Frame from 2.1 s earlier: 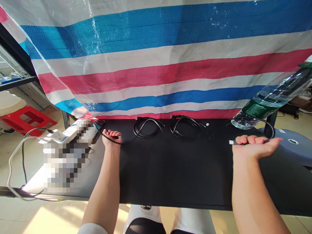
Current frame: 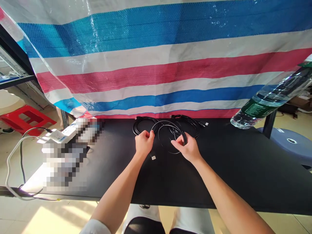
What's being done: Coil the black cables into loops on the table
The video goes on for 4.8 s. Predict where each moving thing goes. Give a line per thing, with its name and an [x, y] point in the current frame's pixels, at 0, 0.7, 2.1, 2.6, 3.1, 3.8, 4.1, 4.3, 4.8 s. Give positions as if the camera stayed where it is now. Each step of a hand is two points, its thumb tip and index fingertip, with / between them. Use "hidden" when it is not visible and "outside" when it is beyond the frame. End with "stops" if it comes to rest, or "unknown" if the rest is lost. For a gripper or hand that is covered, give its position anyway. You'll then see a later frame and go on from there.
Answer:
black USB cable: [170, 133] [169, 137] [162, 134] [145, 120] [143, 121] [144, 126] stops
black USB cable: [186, 125] [186, 125] [186, 125] [186, 125] [186, 125] [183, 127] [185, 127] [185, 127] [185, 134]
left hand: [152, 131]/[148, 140] [160, 136]/[157, 141] [157, 131]/[150, 134] [136, 128]/[133, 124] [147, 137]/[146, 133] [150, 138]/[149, 133] [149, 137]/[145, 129] stops
right hand: [171, 140]/[182, 143] [176, 137]/[187, 146] [170, 136]/[172, 141] [153, 122]/[154, 126] [154, 123]/[153, 121] [188, 128]/[184, 128] [195, 130]/[198, 130] [193, 133]/[198, 131] [195, 136]/[198, 130]

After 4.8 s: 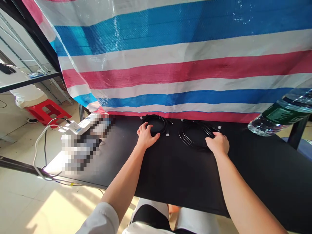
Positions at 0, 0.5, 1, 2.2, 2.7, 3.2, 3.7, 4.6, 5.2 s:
black USB cable: [196, 135] [192, 134] [193, 136] hidden [190, 140] [196, 136] [190, 136] [182, 130] [181, 123]
left hand: [158, 134]/[154, 127] [157, 134]/[154, 127] [157, 133]/[153, 127] [171, 138]/[171, 141] [167, 136]/[167, 136] [171, 137]/[171, 129] [170, 131]/[164, 140] [183, 137]/[183, 139] [147, 118]/[144, 116]
right hand: [206, 138]/[210, 132] [204, 133]/[203, 135] [203, 134]/[204, 135] unknown

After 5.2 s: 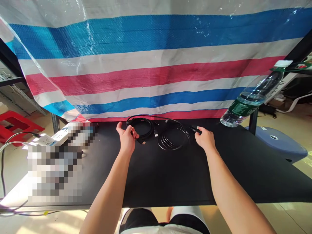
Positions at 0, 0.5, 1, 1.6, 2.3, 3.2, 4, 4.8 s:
black USB cable: [166, 125] [165, 130] [164, 123] [168, 124] [167, 128] [161, 131] [171, 131] [167, 135]
left hand: [131, 123]/[128, 122] [134, 129]/[135, 129] [103, 119]/[105, 129] [75, 128]/[82, 139] [123, 126]/[120, 117] unknown
right hand: [194, 132]/[193, 129] [191, 137]/[190, 135] [210, 126]/[214, 131] [260, 139]/[239, 140] [239, 120]/[224, 136] [187, 125]/[190, 129] [189, 121]/[192, 132] [170, 134]/[177, 144]

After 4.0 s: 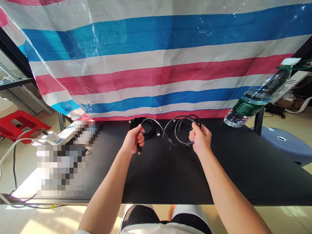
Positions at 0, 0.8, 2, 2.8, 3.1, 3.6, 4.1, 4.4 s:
black USB cable: [173, 129] [168, 134] [139, 123] [144, 126] stops
black USB cable: [183, 134] [183, 134] [183, 134] [183, 136] [181, 137] [178, 137] [180, 141] [179, 141]
left hand: [143, 122]/[142, 132] [163, 137]/[158, 138] [145, 138]/[144, 131] [135, 133]/[131, 127] [145, 134]/[142, 131] [145, 137]/[150, 134] [146, 137]/[148, 137] [146, 135]/[147, 132]
right hand: [191, 120]/[194, 131] [172, 132]/[179, 142] [147, 126]/[154, 124] [191, 134]/[194, 131] [192, 136]/[191, 133] [190, 136]/[190, 133] [191, 139]/[189, 135] [191, 138]/[188, 139]

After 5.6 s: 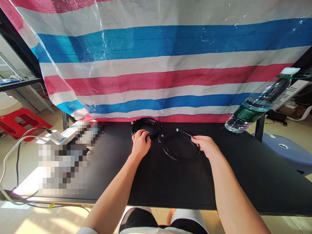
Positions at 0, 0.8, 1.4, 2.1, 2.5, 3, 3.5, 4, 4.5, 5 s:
black USB cable: [182, 146] [180, 153] [171, 146] [172, 130] [176, 130] [170, 143] [176, 140] [175, 140] [169, 143] [164, 140]
left hand: [147, 137]/[150, 133] [162, 139]/[165, 138] [138, 124]/[138, 135] [98, 134]/[101, 137] [138, 123]/[138, 132] [152, 137]/[148, 146] [154, 136]/[147, 146] [163, 141]/[158, 143] [163, 142]/[156, 149] [156, 135]/[149, 144]
right hand: [189, 138]/[189, 138] [205, 125]/[200, 128] [194, 139]/[193, 137] [256, 145]/[244, 147] [221, 125]/[219, 130] [193, 132]/[200, 141] [186, 131]/[190, 136] [181, 141]/[187, 145] [173, 139]/[183, 148] [168, 142]/[172, 143]

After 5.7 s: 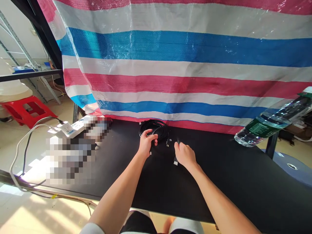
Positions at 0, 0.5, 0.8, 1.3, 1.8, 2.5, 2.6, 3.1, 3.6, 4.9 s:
black USB cable: hidden hidden hidden [165, 135] [190, 136] stops
black USB cable: [154, 129] [158, 131] [161, 132] [165, 134] [189, 135] stops
black USB cable: [164, 138] [154, 127] [151, 127] [165, 133] [189, 134] [191, 135] [192, 135] [190, 134] [193, 130] [169, 131]
black USB cable: hidden hidden hidden [165, 136] [189, 137] stops
left hand: [158, 135]/[152, 131] [147, 134]/[143, 126] [148, 137]/[145, 130] [142, 134]/[142, 131] [143, 134]/[144, 132] [145, 134]/[147, 133] [145, 134]/[147, 134] [146, 137]/[148, 138] [150, 136]/[149, 138] [121, 119]/[125, 129]
right hand: [175, 143]/[176, 149] [161, 126]/[163, 128] [157, 128]/[156, 129] [167, 150]/[170, 146] [193, 145]/[194, 140] [212, 136]/[210, 141] [210, 135]/[208, 140] [204, 139]/[205, 141] [209, 135]/[208, 137] [218, 147]/[219, 143]

